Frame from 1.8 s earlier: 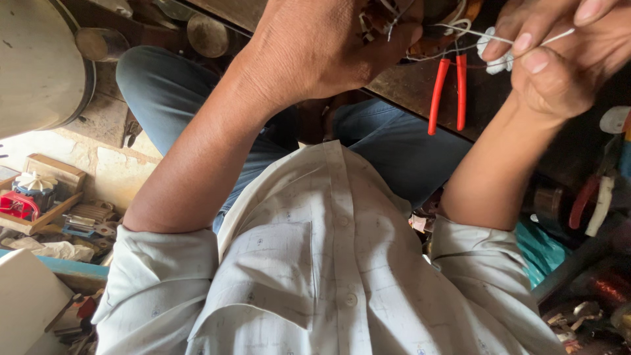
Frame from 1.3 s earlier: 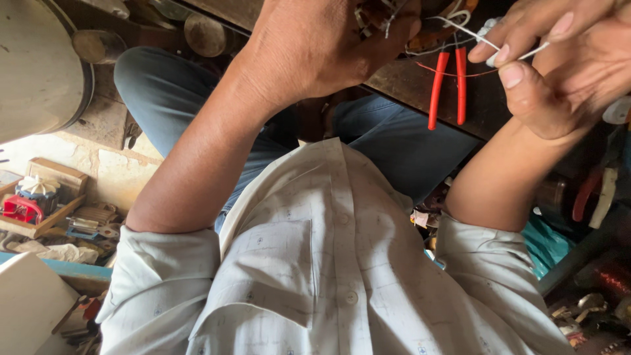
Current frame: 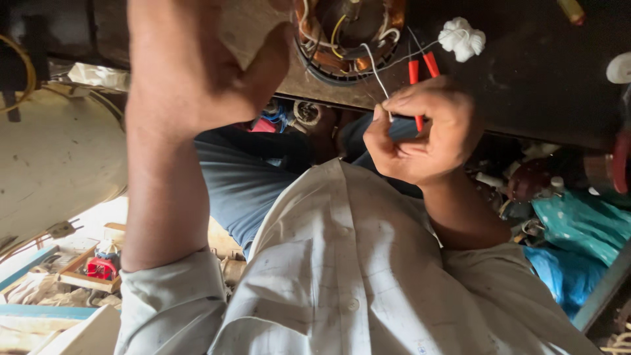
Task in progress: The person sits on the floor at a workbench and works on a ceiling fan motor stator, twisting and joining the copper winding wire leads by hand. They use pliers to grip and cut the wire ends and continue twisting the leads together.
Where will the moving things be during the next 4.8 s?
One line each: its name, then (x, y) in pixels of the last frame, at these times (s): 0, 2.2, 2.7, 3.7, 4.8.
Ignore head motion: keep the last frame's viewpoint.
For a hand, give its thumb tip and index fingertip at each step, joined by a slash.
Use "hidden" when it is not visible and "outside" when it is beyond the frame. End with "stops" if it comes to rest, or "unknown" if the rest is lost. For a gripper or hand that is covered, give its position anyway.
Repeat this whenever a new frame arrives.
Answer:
ceiling fan stator with copper coils and wire leads: (349, 28) (349, 28) (349, 28) (345, 5) outside
left hand: (255, 40)/outside (435, 77)/(459, 32) (307, 110)/(306, 63) (354, 37)/(349, 20) (337, 66)/(335, 21)
right hand: (378, 105)/(405, 98) (413, 45)/(441, 6) (411, 1)/outside outside (390, 50)/(390, 16)

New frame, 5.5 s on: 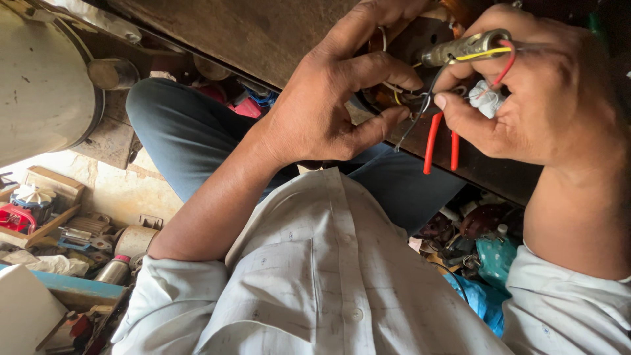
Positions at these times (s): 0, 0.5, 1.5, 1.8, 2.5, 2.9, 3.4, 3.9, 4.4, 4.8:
ceiling fan stator with copper coils and wire leads: (419, 54) (419, 55) (413, 52) (408, 57) (411, 54) (413, 53) (407, 58) (408, 63) (401, 65) (402, 59)
left hand: (397, 118)/(412, 84) (394, 113)/(412, 92) (402, 104)/(380, 57) (397, 101)/(361, 28) (400, 100)/(401, 45) (396, 108)/(403, 80) (401, 107)/(401, 78) (399, 111)/(404, 80) (398, 111)/(405, 79) (399, 100)/(405, 72)
right hand: (439, 95)/(449, 79) (441, 111)/(446, 82) (440, 106)/(434, 83) (422, 86)/(425, 66) (423, 81)/(425, 79) (442, 99)/(456, 90) (415, 97)/(418, 103) (422, 110)/(436, 112) (438, 93)/(471, 71) (433, 87)/(461, 63)

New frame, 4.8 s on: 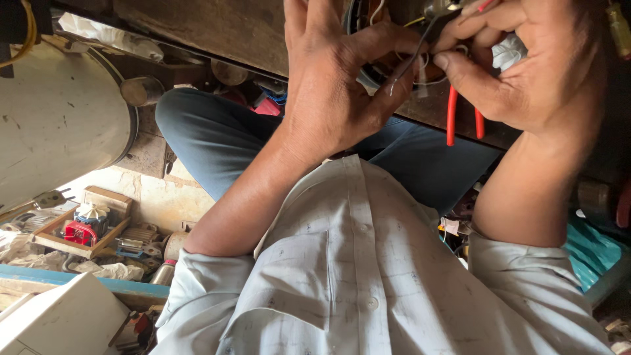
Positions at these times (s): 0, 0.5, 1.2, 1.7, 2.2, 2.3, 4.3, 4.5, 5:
ceiling fan stator with copper coils and wire leads: (409, 28) (405, 37) (414, 21) (415, 19) (419, 24) (420, 23) hidden (425, 6) (434, 14)
left hand: (410, 70)/(412, 38) (372, 68)/(410, 41) (399, 82)/(403, 51) (398, 80)/(411, 32) (402, 83)/(416, 59) (403, 83)/(418, 59) (421, 57)/(422, 20) (408, 72)/(416, 43) (411, 81)/(424, 47)
right hand: (447, 52)/(474, 20) (447, 60)/(458, 48) (432, 66)/(462, 41) (441, 61)/(474, 29) (439, 73)/(464, 52) (441, 73)/(461, 55) unknown

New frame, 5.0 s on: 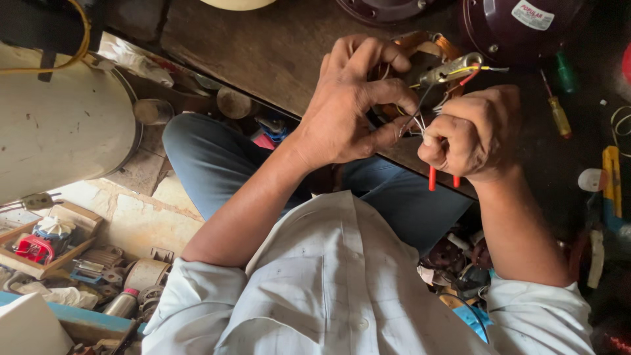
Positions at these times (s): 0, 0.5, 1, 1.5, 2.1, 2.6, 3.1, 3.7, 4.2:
ceiling fan stator with copper coils and wire leads: (419, 84) (417, 84) (415, 83) (414, 87) (414, 91) (411, 93) (397, 94) stops
left hand: (398, 133)/(411, 108) (397, 132)/(410, 108) (399, 129)/(408, 114) (398, 132)/(410, 112) (400, 132)/(406, 112) (400, 133)/(404, 116) (395, 111)/(396, 92) (382, 109)/(386, 96) (392, 102)/(391, 97)
right hand: (423, 129)/(440, 131) (427, 141)/(443, 139) (432, 136)/(449, 129) (442, 121)/(462, 108) (414, 169)/(410, 165) (417, 187)/(414, 184) (407, 185)/(404, 182) (406, 182)/(403, 178) (438, 144)/(439, 125)

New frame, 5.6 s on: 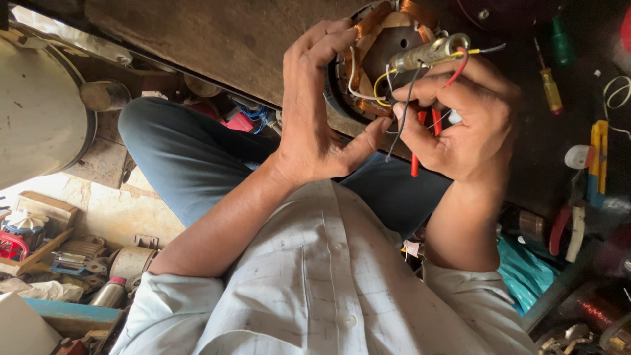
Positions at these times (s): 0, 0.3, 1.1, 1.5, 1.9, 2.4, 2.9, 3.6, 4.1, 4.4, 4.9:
ceiling fan stator with copper coils and wire leads: (386, 61) (391, 62) (391, 72) (400, 71) (397, 73) (402, 69) (401, 73) (405, 80) (402, 83) stops
left hand: (383, 120)/(345, 40) (371, 109)/(365, 51) (391, 104)/(386, 77) (375, 121)/(389, 69) (369, 114)/(387, 85) (380, 114)/(393, 100) (379, 114)/(393, 98) (390, 103)/(393, 88) (380, 102)/(391, 89) (382, 97)/(394, 81) (386, 92)/(398, 75)
right hand: (404, 104)/(407, 93) (405, 109)/(404, 93) (392, 104)/(402, 91) (397, 111)/(397, 104) (400, 115)/(406, 109) (380, 129)/(410, 126) (397, 134)/(400, 133) (386, 137)/(389, 138) (378, 137)/(380, 135) (377, 135)/(381, 133) (392, 137)/(395, 113)

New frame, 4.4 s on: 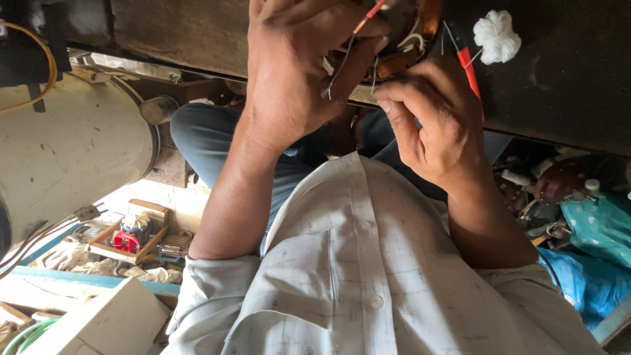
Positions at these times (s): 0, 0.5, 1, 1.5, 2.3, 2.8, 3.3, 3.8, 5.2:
ceiling fan stator with copper coils and wire leads: (385, 24) (384, 26) (382, 22) (384, 26) (380, 25) (376, 25) (375, 19) (376, 18) (371, 28)
left hand: (367, 47)/(372, 23) (370, 40)/(376, 15) (366, 62)/(372, 40) (362, 70)/(370, 53) (362, 47)/(370, 23) (372, 59)/(371, 48) (370, 58)/(360, 53) (371, 71)/(362, 61) (360, 69)/(339, 62)
right hand: (383, 95)/(385, 91) (395, 93)/(388, 62) (392, 101)/(387, 73) (379, 99)/(384, 100) (377, 100)/(376, 96) (380, 87)/(385, 86) (387, 70)/(392, 67) (392, 63)/(401, 61) (434, 52)/(415, 58)

